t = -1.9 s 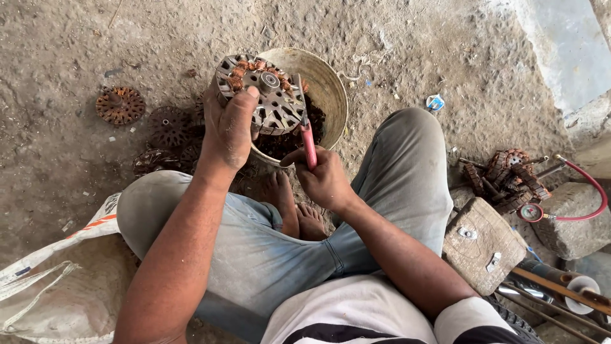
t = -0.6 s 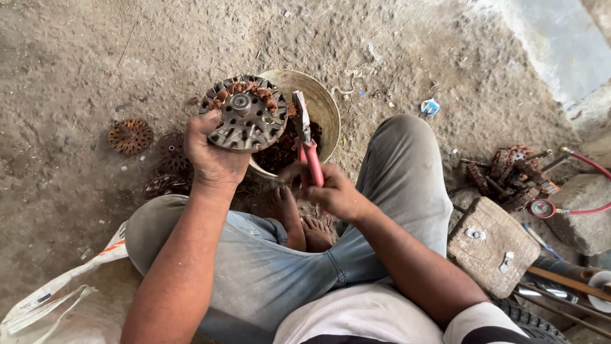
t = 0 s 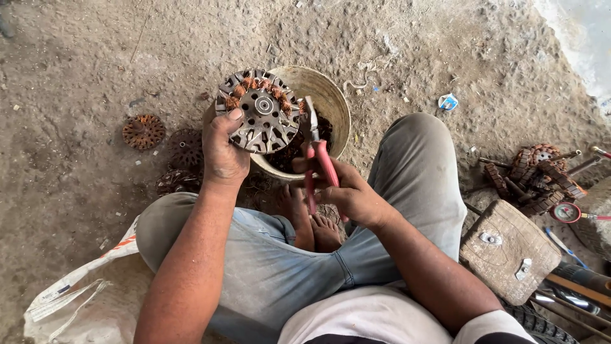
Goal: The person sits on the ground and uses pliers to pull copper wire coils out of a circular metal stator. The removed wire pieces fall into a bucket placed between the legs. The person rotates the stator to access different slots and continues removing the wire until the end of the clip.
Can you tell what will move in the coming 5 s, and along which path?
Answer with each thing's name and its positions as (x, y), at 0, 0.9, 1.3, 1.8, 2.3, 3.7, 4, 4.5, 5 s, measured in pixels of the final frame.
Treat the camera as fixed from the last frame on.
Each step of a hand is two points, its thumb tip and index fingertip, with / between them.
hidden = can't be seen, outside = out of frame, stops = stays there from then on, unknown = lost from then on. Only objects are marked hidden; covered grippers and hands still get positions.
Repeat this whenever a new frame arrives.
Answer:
round metal stator with copper coils: (258, 111) (262, 119) (267, 125) (264, 116) (238, 101) (265, 105) (246, 109) (242, 106) (236, 101)
red-handled pliers: (316, 149) (311, 172) (312, 177) (314, 148) (302, 157) (305, 160) (305, 157) (304, 145) (288, 168)
left hand: (233, 113)/(245, 93) (225, 119)/(247, 104) (234, 112)/(254, 104) (232, 89)/(251, 94) (192, 87)/(244, 99) (226, 94)/(268, 97) (203, 88)/(242, 100) (235, 85)/(242, 116) (202, 91)/(225, 92)
right hand: (321, 197)/(304, 155) (332, 205)/(315, 200) (331, 219)/(315, 215) (318, 187)/(306, 177) (323, 195)/(291, 169) (305, 220)/(302, 211) (313, 193)/(305, 192) (319, 167)/(316, 159) (326, 205)/(282, 189)

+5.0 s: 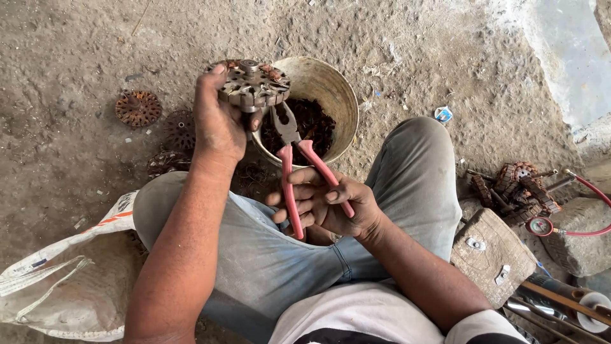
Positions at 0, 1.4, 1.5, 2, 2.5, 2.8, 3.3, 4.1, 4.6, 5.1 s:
round metal stator with copper coils: (249, 84) (277, 102) (278, 113) (265, 91) (234, 78) (240, 75) (256, 87) (278, 94) (253, 89) (244, 84)
red-handled pliers: (297, 156) (311, 156) (300, 159) (317, 143) (308, 150) (307, 150) (299, 156) (313, 153) (310, 134) (308, 152)
left hand: (217, 69)/(238, 74) (259, 96)/(275, 100) (284, 109)/(276, 116) (225, 69)/(263, 79) (186, 67)/(242, 77) (197, 63)/(248, 74) (219, 72)/(266, 77) (254, 80)/(281, 89) (258, 73)/(257, 101) (216, 77)/(244, 75)
right hand: (333, 196)/(288, 177) (302, 200)/(293, 190) (301, 195)/(298, 182) (319, 185)/(307, 171) (318, 186)/(293, 160) (324, 182)/(293, 159) (328, 213)/(282, 172) (299, 185)/(301, 187) (315, 160)/(322, 155) (346, 196)/(299, 176)

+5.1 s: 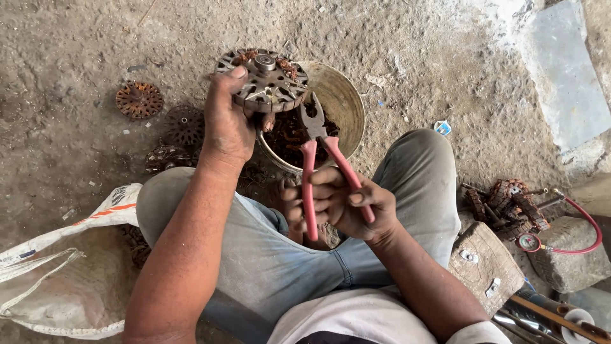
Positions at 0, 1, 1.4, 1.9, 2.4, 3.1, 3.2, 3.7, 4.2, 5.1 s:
round metal stator with copper coils: (262, 80) (291, 103) (295, 106) (279, 96) (304, 115) (279, 86) (269, 80) (272, 83) (282, 88) (291, 98)
red-handled pliers: (321, 153) (325, 166) (325, 141) (315, 147) (342, 135) (342, 159) (347, 156) (313, 155) (312, 157) (327, 152)
left hand: (236, 71)/(260, 71) (281, 106)/(283, 73) (293, 85)/(288, 111) (282, 73)/(280, 99) (289, 75)/(293, 94) (248, 73)/(280, 79) (229, 67)/(284, 86) (233, 68)/(271, 74) (247, 76)/(280, 83) (300, 102)/(296, 93)
right hand: (356, 198)/(309, 176) (334, 214)/(320, 211) (314, 181)/(307, 173) (330, 189)/(302, 158) (328, 189)/(324, 145) (338, 204)/(330, 168) (333, 190)/(322, 171) (320, 199)/(306, 161) (324, 201)/(300, 173) (321, 176)/(316, 167)

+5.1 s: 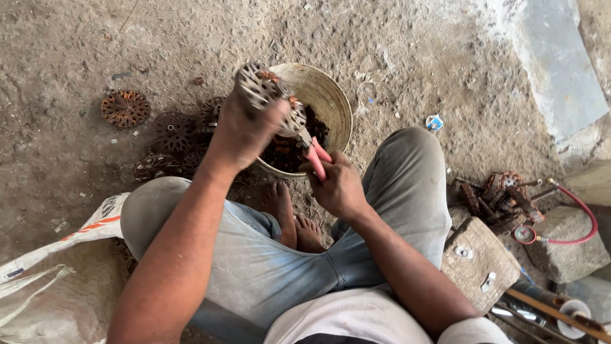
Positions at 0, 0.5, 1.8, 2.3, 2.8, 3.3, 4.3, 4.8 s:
round metal stator with copper coils: (270, 99) (250, 95) (276, 107) (264, 94) (248, 84) (247, 86) (258, 94) (249, 94)
red-handled pliers: (313, 151) (307, 137) (305, 155) (313, 144) (300, 153) (294, 157) (301, 153) (301, 145)
left hand: (278, 103)/(276, 93) (245, 70)/(252, 94) (288, 116)/(275, 112) (237, 70)/(261, 85) (214, 66)/(255, 86) (215, 71)/(256, 85) (243, 84)/(261, 84) (237, 68)/(248, 94)
right hand: (309, 176)/(304, 166) (315, 156)/(320, 152) (304, 191)/(303, 181) (314, 180)/(309, 160) (310, 191)/(287, 165) (318, 212)/(280, 173) (306, 189)/(296, 176) (315, 174)/(306, 157)

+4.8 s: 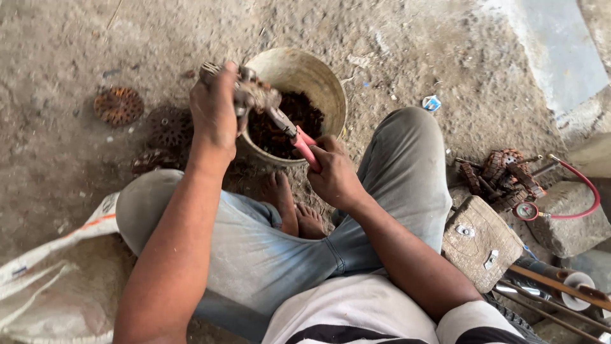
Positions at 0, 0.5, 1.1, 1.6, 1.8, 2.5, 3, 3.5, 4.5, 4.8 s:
round metal stator with copper coils: (242, 88) (256, 82) (265, 84) (273, 94) (278, 105) (240, 75) (242, 80) (258, 79) (230, 85) (226, 74)
red-handled pliers: (298, 138) (297, 149) (306, 148) (302, 149) (304, 147) (296, 148) (287, 150) (289, 142) (296, 130) (295, 146)
left hand: (227, 62)/(240, 88) (228, 80)/(252, 78) (224, 81)/(260, 77) (291, 101)/(274, 106) (272, 79)/(273, 98) (200, 59)/(244, 78) (213, 64)/(246, 80) (232, 73)/(261, 79) (228, 62)/(236, 90) (201, 65)/(221, 67)
right hand: (313, 166)/(303, 150) (332, 193)/(281, 164) (346, 192)/(287, 152) (298, 184)/(301, 179) (301, 180)/(294, 173) (312, 178)/(288, 159) (322, 203)/(275, 168) (318, 197)/(278, 162) (312, 160)/(307, 147) (322, 193)/(286, 171)

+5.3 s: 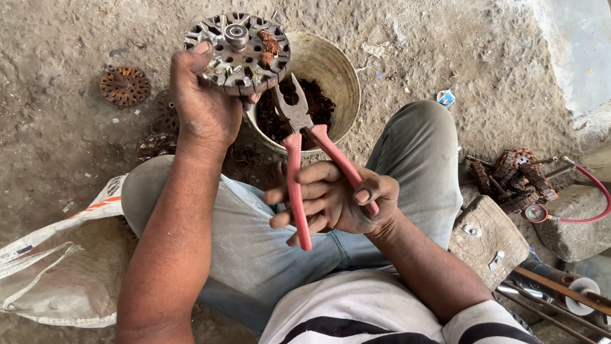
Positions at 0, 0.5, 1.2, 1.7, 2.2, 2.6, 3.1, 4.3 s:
round metal stator with copper coils: (237, 54) (249, 59) (243, 62) (242, 58) (257, 64) (261, 60) (239, 57) (259, 61)
red-handled pliers: (306, 144) (292, 136) (294, 127) (297, 135) (307, 138) (306, 125) (308, 123) (292, 124)
left hand: (194, 51)/(225, 42) (221, 50)/(243, 48) (212, 44)/(224, 35) (204, 48)/(236, 49) (231, 60)/(240, 68) (269, 54)/(259, 74) (217, 37)/(245, 68) (241, 53)/(271, 60)
right hand: (361, 199)/(296, 175) (331, 195)/(286, 169) (312, 174)/(299, 147) (350, 183)/(283, 156) (302, 196)/(283, 188) (302, 151)/(302, 147) (310, 163)/(306, 147) (310, 174)/(275, 148)

